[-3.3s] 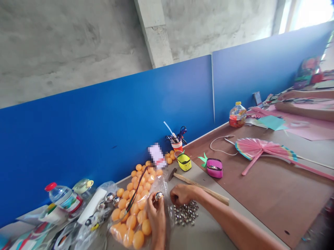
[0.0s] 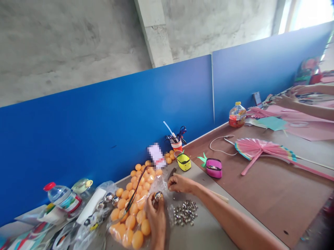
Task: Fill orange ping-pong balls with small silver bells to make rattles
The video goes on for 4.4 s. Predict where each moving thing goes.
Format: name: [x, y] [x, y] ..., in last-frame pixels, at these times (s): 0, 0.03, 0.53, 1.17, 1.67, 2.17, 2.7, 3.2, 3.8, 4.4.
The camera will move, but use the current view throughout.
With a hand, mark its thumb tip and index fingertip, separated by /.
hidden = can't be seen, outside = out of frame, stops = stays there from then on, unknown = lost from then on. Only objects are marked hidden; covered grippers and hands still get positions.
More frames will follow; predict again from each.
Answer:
small silver bell: hidden hidden hidden [164, 185] [162, 193] [162, 194] hidden hidden hidden hidden
right hand: [170, 191]/[169, 190] [172, 192]/[170, 191] [177, 199]/[174, 200] [165, 189]/[165, 188] [165, 196]/[163, 195] [166, 197]/[165, 198] [166, 198]/[165, 196] [164, 194]/[160, 190] [166, 191]/[159, 194] [171, 184]/[168, 187]

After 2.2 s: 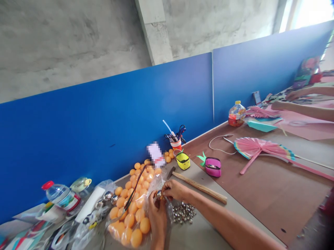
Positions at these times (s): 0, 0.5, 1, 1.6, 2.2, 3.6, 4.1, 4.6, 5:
right hand: [165, 195]/[164, 197] [165, 197]/[164, 194] [163, 193]/[159, 189] [165, 190]/[158, 192] [171, 183]/[167, 186] [169, 186]/[170, 186] [164, 191]/[164, 189] [164, 194]/[163, 194] [165, 194]/[165, 196]

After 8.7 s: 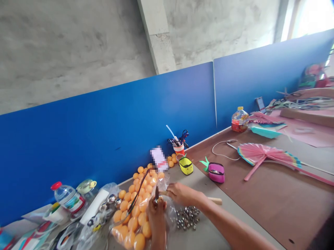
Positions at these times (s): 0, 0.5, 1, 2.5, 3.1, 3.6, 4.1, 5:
wooden-handled hammer: [183, 196] [183, 191] [198, 188] [203, 191] stops
right hand: [167, 190]/[169, 197] [168, 187]/[171, 195] [178, 178]/[179, 180] [177, 201]/[176, 204] [168, 191]/[168, 191] [168, 192]/[167, 190] [167, 197]/[166, 197] [168, 199]/[166, 198]

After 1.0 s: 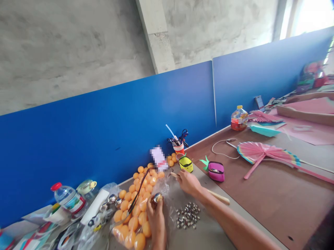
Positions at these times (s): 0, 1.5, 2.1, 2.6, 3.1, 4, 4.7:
right hand: [178, 177]/[178, 179] [176, 200]/[175, 204] [168, 191]/[168, 190] [167, 191]/[167, 189] [167, 197]/[166, 197] [167, 198]/[166, 198] [168, 199]/[167, 197]

